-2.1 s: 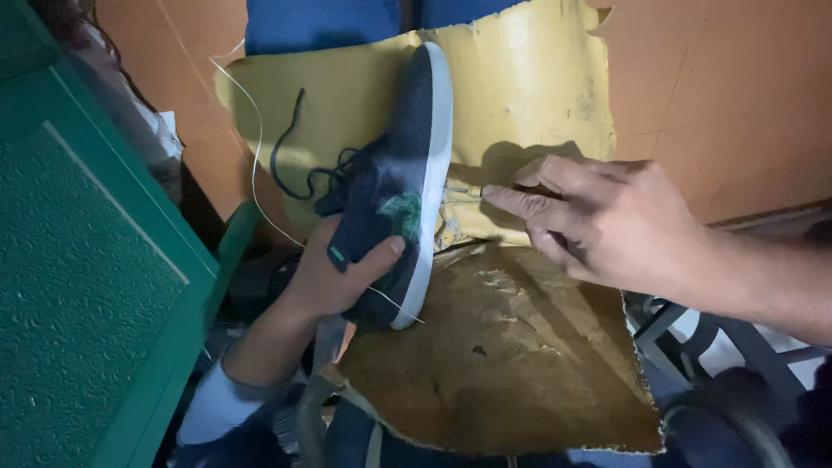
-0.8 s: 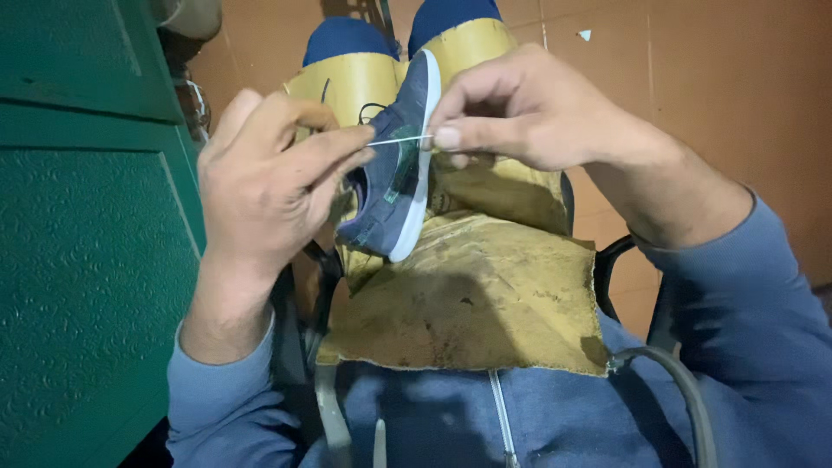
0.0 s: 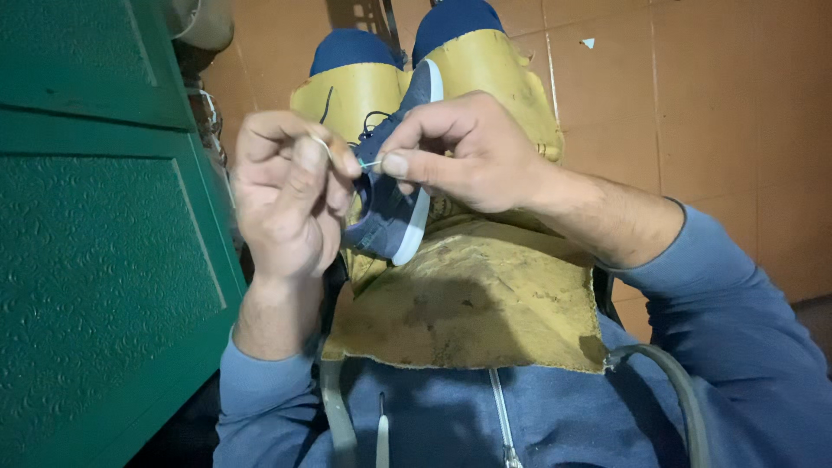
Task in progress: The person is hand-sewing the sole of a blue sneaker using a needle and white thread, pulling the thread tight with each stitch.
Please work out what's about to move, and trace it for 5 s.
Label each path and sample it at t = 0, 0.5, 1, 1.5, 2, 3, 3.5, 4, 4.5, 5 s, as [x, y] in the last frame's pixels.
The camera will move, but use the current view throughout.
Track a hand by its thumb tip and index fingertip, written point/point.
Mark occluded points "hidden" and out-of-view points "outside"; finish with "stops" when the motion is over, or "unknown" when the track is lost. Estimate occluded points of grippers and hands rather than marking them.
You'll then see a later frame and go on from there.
blue sneaker with white sole: [398, 195] [397, 169] [396, 169] [401, 190] [399, 175] [402, 183] [415, 189] [415, 183] [405, 170] [396, 162]
wooden-handled stitching awl: hidden [492, 149] [489, 132] [483, 119] [483, 117] [480, 129] [497, 114] [497, 133] [543, 118] [596, 106]
white thread: [367, 164] [335, 210] hidden hidden hidden hidden hidden [453, 167] [485, 147] [503, 162]
left hand: [312, 149]/[313, 146] [372, 209]/[369, 207] [379, 163]/[387, 167] [376, 179]/[380, 180] [373, 156]/[379, 170] [365, 206]/[365, 212] [376, 221]/[371, 199] [395, 196]/[385, 209] [389, 195]/[379, 183] [367, 176]/[381, 178]
right hand: [386, 172]/[389, 175] [503, 168]/[496, 141] [493, 147]/[481, 139] [484, 132]/[468, 122] [483, 130]/[467, 118] [489, 145]/[487, 137] [448, 140]/[444, 138] [487, 156]/[446, 137] [535, 131]/[525, 107] [664, 22]/[599, 33]

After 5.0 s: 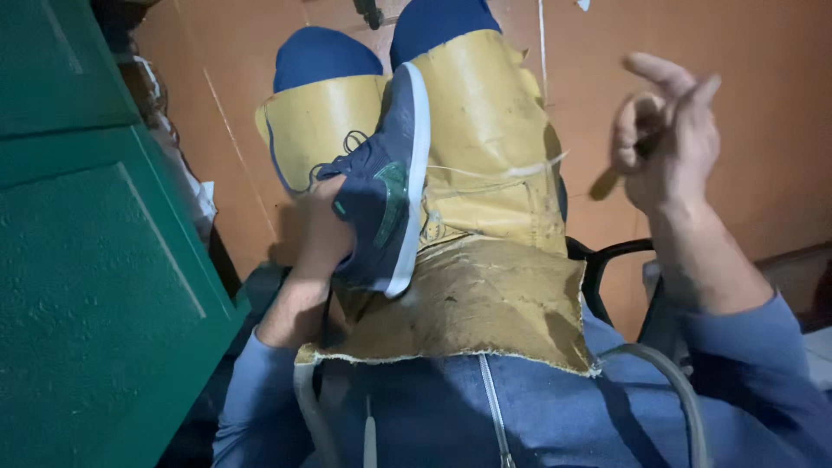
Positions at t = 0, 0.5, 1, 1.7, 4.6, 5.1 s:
blue sneaker with white sole: [386, 182] [392, 184] [380, 129] [395, 138] stops
wooden-handled stitching awl: [621, 162] [657, 193] [687, 220] [659, 244] hidden hidden
white thread: [501, 173] [459, 167] [624, 154] [574, 159] [586, 117] [590, 114]
left hand: [355, 199]/[370, 200] [375, 187]/[364, 208] [352, 140]/[355, 142] [245, 280]/[250, 280] [260, 333]/[274, 330] [253, 334]/[264, 329]
right hand: [715, 86]/[630, 69] [483, 176]/[484, 175] [703, 172]/[705, 196] [795, 196]/[751, 222] unknown

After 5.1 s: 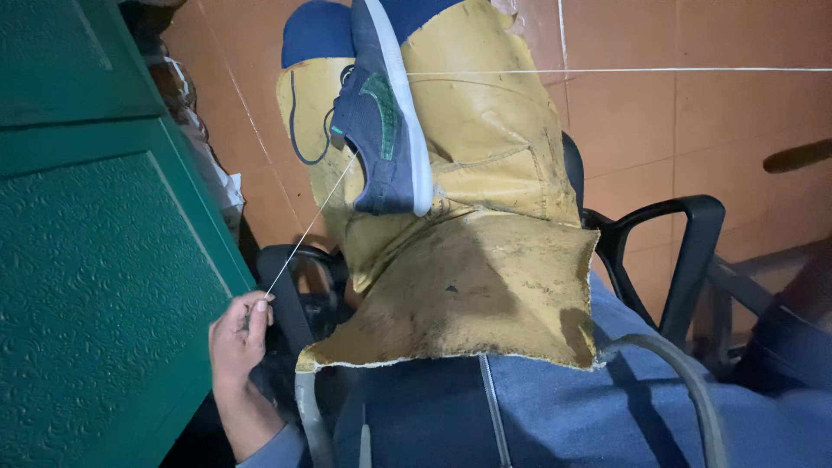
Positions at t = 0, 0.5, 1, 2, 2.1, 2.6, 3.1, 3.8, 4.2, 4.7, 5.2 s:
blue sneaker with white sole: [382, 110] [382, 110] [389, 93] [384, 168] [385, 166] [384, 165] [385, 168] [388, 159] stops
wooden-handled stitching awl: hidden [761, 152] [452, 168] [488, 161] [487, 159] [485, 158] [487, 164] [491, 159] [486, 154] [483, 152] [460, 153]
white thread: [585, 70] [518, 58] [487, 71] stops
left hand: [259, 308]/[270, 304] [288, 228]/[294, 203] [380, 113]/[398, 94] [340, 220]/[371, 183] [342, 216]/[375, 181] [353, 214]/[377, 183] [347, 222]/[373, 202] [366, 201]/[358, 218] [369, 200]/[359, 216] [365, 202]/[363, 207] [366, 196]/[374, 196]

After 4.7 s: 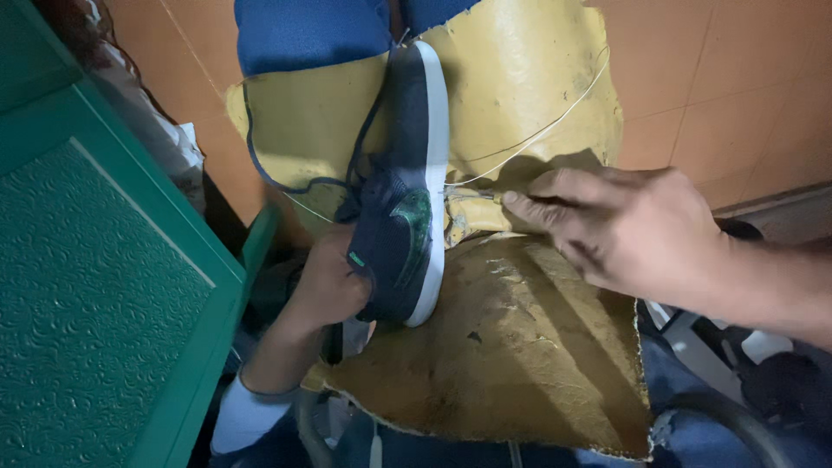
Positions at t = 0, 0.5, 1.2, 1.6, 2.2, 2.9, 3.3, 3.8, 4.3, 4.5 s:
blue sneaker with white sole: [406, 191] [407, 192] [403, 205] [402, 206] [403, 199] [409, 203] [409, 201] [413, 196] [432, 186] [433, 187]
wooden-handled stitching awl: [534, 202] [505, 199] [509, 218] [508, 220] [507, 206] [508, 205] [507, 204] [509, 199] [614, 191] [629, 189]
white thread: [549, 127] [549, 127] [574, 156] [571, 152] [561, 142] [563, 149] [562, 147] [558, 138] [554, 138] [548, 143]
left hand: [386, 259]/[386, 267] [386, 246]/[395, 246] [343, 249]/[343, 242] [343, 222]/[343, 217] [373, 206]/[384, 210] [374, 219]/[378, 224] [387, 212]/[380, 228] [395, 227]/[383, 240] [401, 195]/[397, 236] [402, 186]/[391, 230]
right hand: [571, 226]/[518, 217] [543, 235]/[495, 213] [531, 252]/[499, 233] [533, 255]/[501, 237] [528, 239]/[496, 223] [531, 227]/[502, 218] [529, 231]/[499, 220] [534, 225]/[508, 204] [561, 200]/[554, 204] [575, 212]/[576, 214]

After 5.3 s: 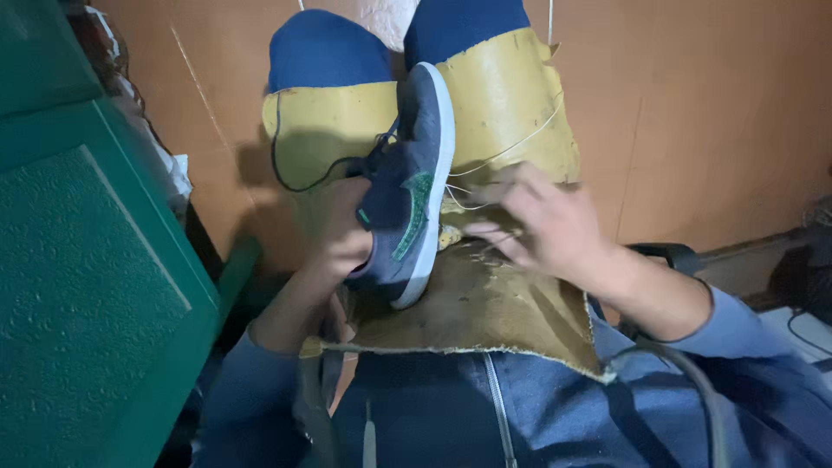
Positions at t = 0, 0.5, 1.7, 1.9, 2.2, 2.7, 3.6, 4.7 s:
blue sneaker with white sole: [410, 191] [416, 186] [399, 183] [388, 187] stops
wooden-handled stitching awl: [520, 231] [495, 208] [725, 110] [455, 113] [454, 114] [482, 137] [582, 183] [603, 261]
white thread: [487, 166] [485, 160] [495, 172] [462, 177] [321, 241] [323, 256] [490, 182] [487, 217]
left hand: [389, 213]/[378, 212] [399, 212]/[385, 215] [384, 219]/[388, 210] [361, 237]/[363, 209] [294, 270]/[308, 264] [294, 294]/[301, 274] [238, 202]/[258, 231] [347, 237]/[348, 251]
right hand: [468, 231]/[477, 200] [470, 232]/[468, 222] [666, 112]/[692, 58] [418, 131]/[420, 40] [417, 129]/[422, 46] [444, 147]/[450, 95] [551, 188]/[553, 226] [567, 282]/[569, 301]

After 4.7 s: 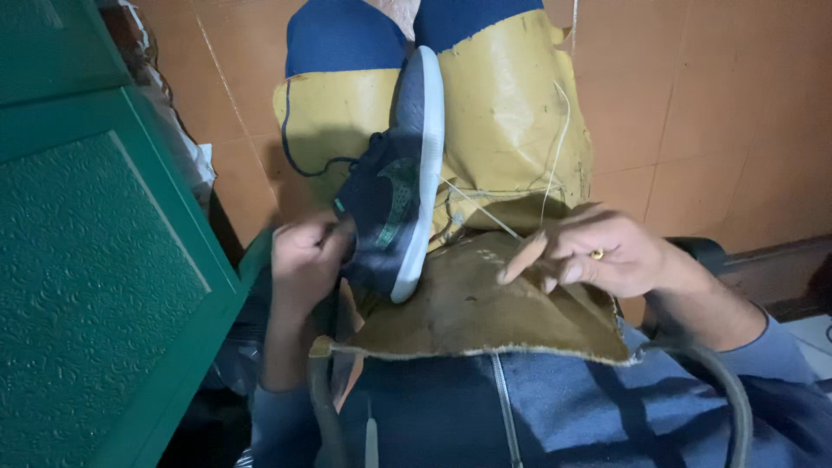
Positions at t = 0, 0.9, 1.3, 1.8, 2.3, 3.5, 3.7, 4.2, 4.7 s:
blue sneaker with white sole: [397, 179] [398, 182] [403, 181] [403, 180] [403, 180] [421, 158] stops
wooden-handled stitching awl: [597, 255] [568, 233] [612, 197] [653, 217] [615, 267] [545, 187] [545, 185] [542, 186] [551, 179]
white thread: [484, 209] [475, 209] [502, 188] [513, 198] [517, 178] [545, 166] stops
left hand: [348, 227]/[349, 240] [360, 249]/[352, 236] [355, 240]/[353, 209] [230, 312]/[255, 311] [352, 234]/[339, 250] [427, 211]/[398, 243] [425, 214]/[402, 242] [420, 219]/[413, 228] [430, 218]/[415, 213]
right hand: [557, 276]/[561, 296] [523, 259]/[527, 277] [573, 214]/[575, 238] [618, 229]/[634, 242] [638, 221]/[604, 213] [553, 207]/[536, 194] [553, 205]/[539, 194] [551, 207]/[534, 194] [565, 204]/[534, 185]

